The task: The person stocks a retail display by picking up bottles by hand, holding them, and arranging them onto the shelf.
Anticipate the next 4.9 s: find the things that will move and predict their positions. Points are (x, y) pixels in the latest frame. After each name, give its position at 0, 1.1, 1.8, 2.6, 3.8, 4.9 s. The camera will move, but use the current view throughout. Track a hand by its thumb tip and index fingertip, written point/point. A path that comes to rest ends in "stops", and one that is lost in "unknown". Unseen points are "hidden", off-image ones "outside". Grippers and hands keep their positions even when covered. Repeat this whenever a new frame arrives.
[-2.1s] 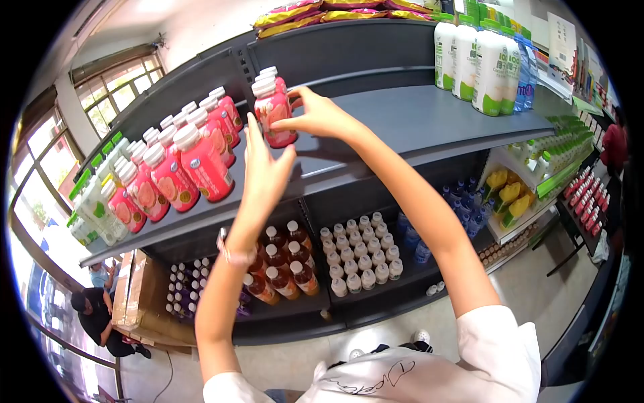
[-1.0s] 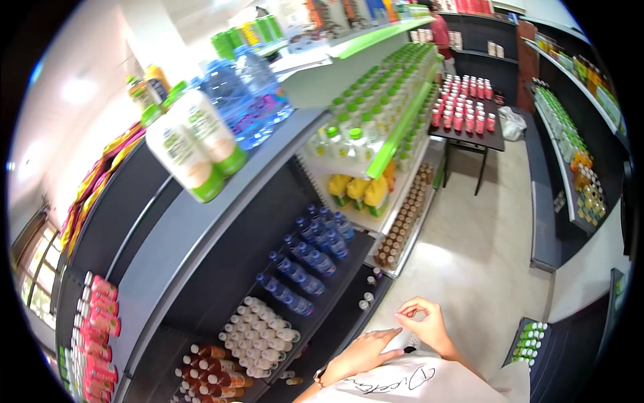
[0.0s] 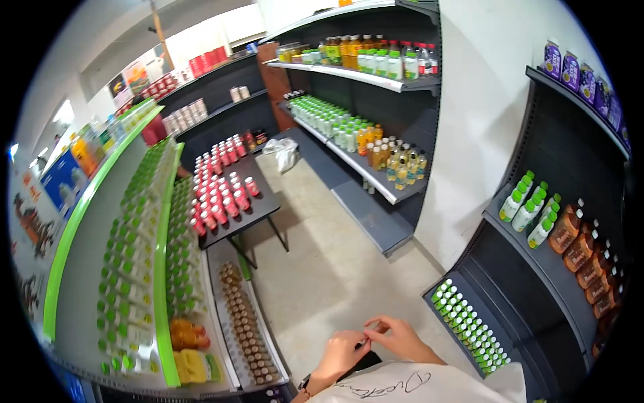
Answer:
pink guava drink bottle: (252, 187) (252, 187) (252, 187) (252, 187) (253, 186) (317, 182)
left hand: (368, 345)/(365, 342) (326, 202)/(325, 204) (314, 158)/(313, 159) (264, 145)/(263, 146) (248, 174)/(242, 178) (311, 165)/(316, 175)
right hand: (368, 335)/(368, 328) (322, 195)/(323, 201) (311, 151)/(313, 157) (260, 139)/(262, 143) (257, 176)/(244, 183) (312, 162)/(312, 174)

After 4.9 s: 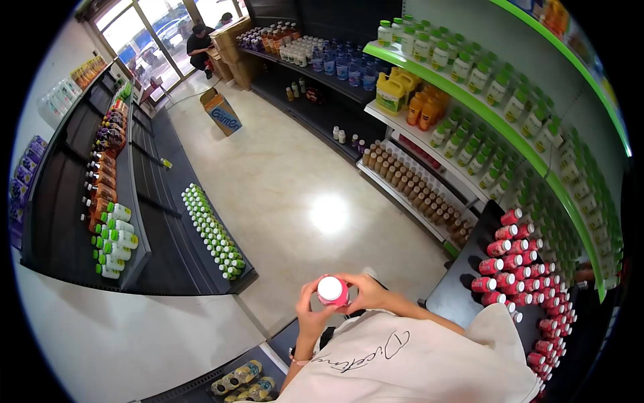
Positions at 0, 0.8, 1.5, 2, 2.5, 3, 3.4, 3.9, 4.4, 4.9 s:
pink guava drink bottle: (333, 292) (281, 144) (220, 84) (222, 81) (225, 53) (241, 27) outside outside stops
left hand: (338, 302)/(320, 277) (264, 140)/(275, 141) (209, 82)/(224, 88) (214, 75)/(226, 83) (221, 50)/(226, 54) (234, 30)/(238, 27) outside outside outside outside
right hand: (338, 311)/(328, 279) (269, 138)/(270, 133) (209, 81)/(216, 77) (212, 80)/(218, 80) (217, 53)/(221, 53) (235, 28)/(245, 25) outside outside outside outside

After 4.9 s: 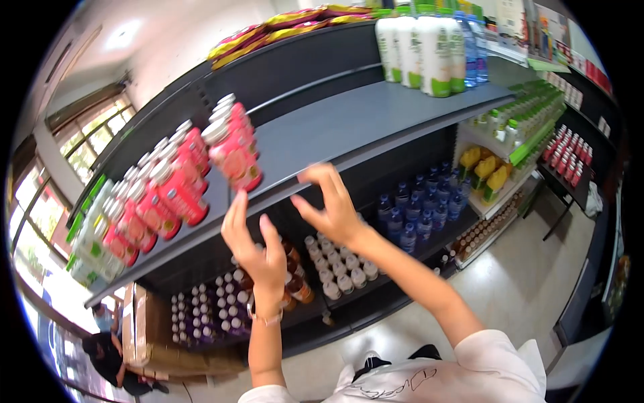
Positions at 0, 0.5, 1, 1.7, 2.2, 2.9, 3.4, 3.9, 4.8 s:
left hand: (263, 218)/(242, 193) (496, 317)/(496, 313) (552, 323)/(551, 317) (585, 255)/(582, 255) (593, 245)/(591, 246) (616, 235)/(614, 235) (617, 220)/(616, 221) (616, 201)/(615, 202) (610, 180)/(609, 180)
right hand: (296, 199)/(305, 178) (491, 330)/(492, 328) (556, 316)/(558, 312) (588, 250)/(587, 249) (598, 237)/(597, 239) (619, 230)/(618, 231) (619, 215)/(618, 217) (618, 196)/(616, 198) (610, 175)/(608, 176)

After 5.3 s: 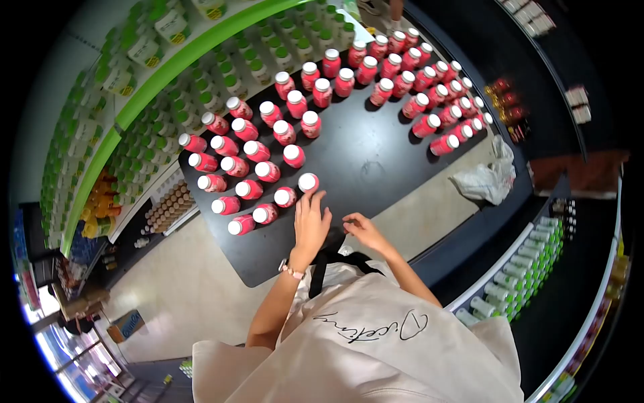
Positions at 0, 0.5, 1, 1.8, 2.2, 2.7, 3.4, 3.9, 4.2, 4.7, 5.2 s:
pink and white drink bottle: (309, 184) (315, 191) (355, 216) (274, 364) (259, 379) (186, 379) (143, 376) (127, 364) (112, 364) (78, 344) (65, 340)
left hand: (326, 209)/(322, 192) (320, 191)/(310, 177) (363, 213)/(343, 213) (267, 389)/(258, 385) (237, 402)/(238, 394) (172, 391)/(170, 390) (128, 387)/(125, 381) (113, 370)/(113, 366) (100, 371)/(100, 365) (69, 350)/(69, 347) (58, 346)/(58, 341)
right hand: (344, 224)/(343, 220) (331, 205)/(326, 186) (355, 223)/(340, 205) (287, 389)/(264, 378) (260, 401)/(258, 393) (188, 400)/(175, 388) (136, 385)/(141, 381) (123, 375)/(126, 374) (103, 366)/(109, 370) (78, 355)/(75, 347) (62, 345)/(66, 348)

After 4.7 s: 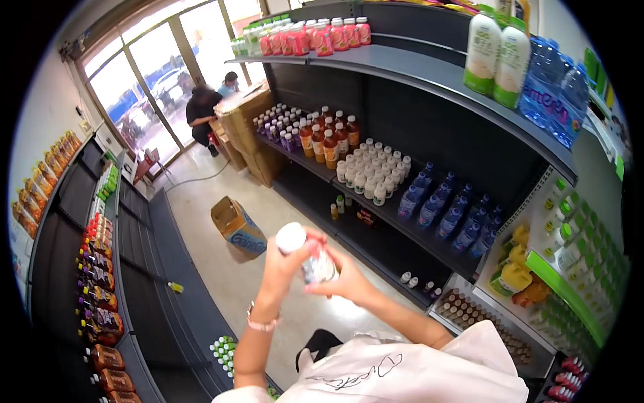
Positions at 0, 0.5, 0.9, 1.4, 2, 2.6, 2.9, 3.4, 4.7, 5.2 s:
pink and white drink bottle: (310, 257) (242, 143) (249, 113) (262, 48) (312, 18) (330, 26) stops
left hand: (313, 243)/(317, 237) (236, 121)/(250, 121) (251, 101)/(253, 101) (265, 42)/(266, 40) (328, 14)/(326, 10) (347, 24)/(338, 23) (347, 24)/(338, 24) (348, 23)/(340, 23) (248, 82)/(255, 78) (246, 83)/(250, 91)
right hand: (305, 291)/(306, 254) (251, 147)/(231, 153) (241, 130)/(259, 113) (265, 69)/(281, 51) (285, 55)/(292, 44) (295, 52)/(299, 48) (295, 51)/(298, 47) (294, 51)/(299, 48) (289, 61)/(286, 56) (286, 100)/(288, 96)

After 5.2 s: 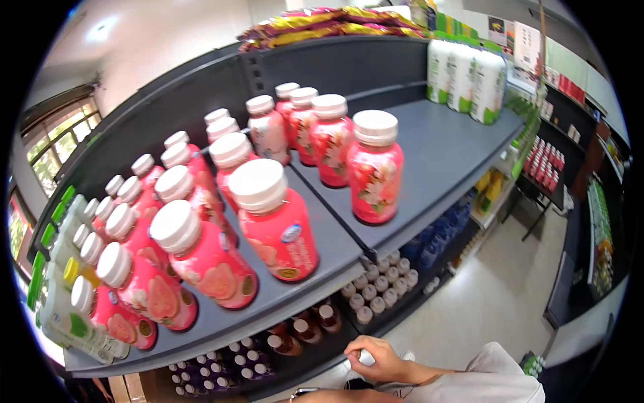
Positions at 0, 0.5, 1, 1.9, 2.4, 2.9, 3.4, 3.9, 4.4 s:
left hand: outside outside (561, 337)/(561, 339) (582, 253)/(582, 253) (578, 239)/(576, 240) (579, 214)/(577, 212) (569, 196)/(566, 195) (561, 181)/(559, 176) (561, 183)/(559, 180)
right hand: (349, 358)/(347, 351) (466, 342)/(470, 333) (558, 329)/(562, 324) (586, 257)/(587, 254) (584, 233)/(584, 231) (585, 209)/(585, 206) (576, 187)/(576, 186) (566, 175)/(565, 175) (563, 189)/(560, 187)

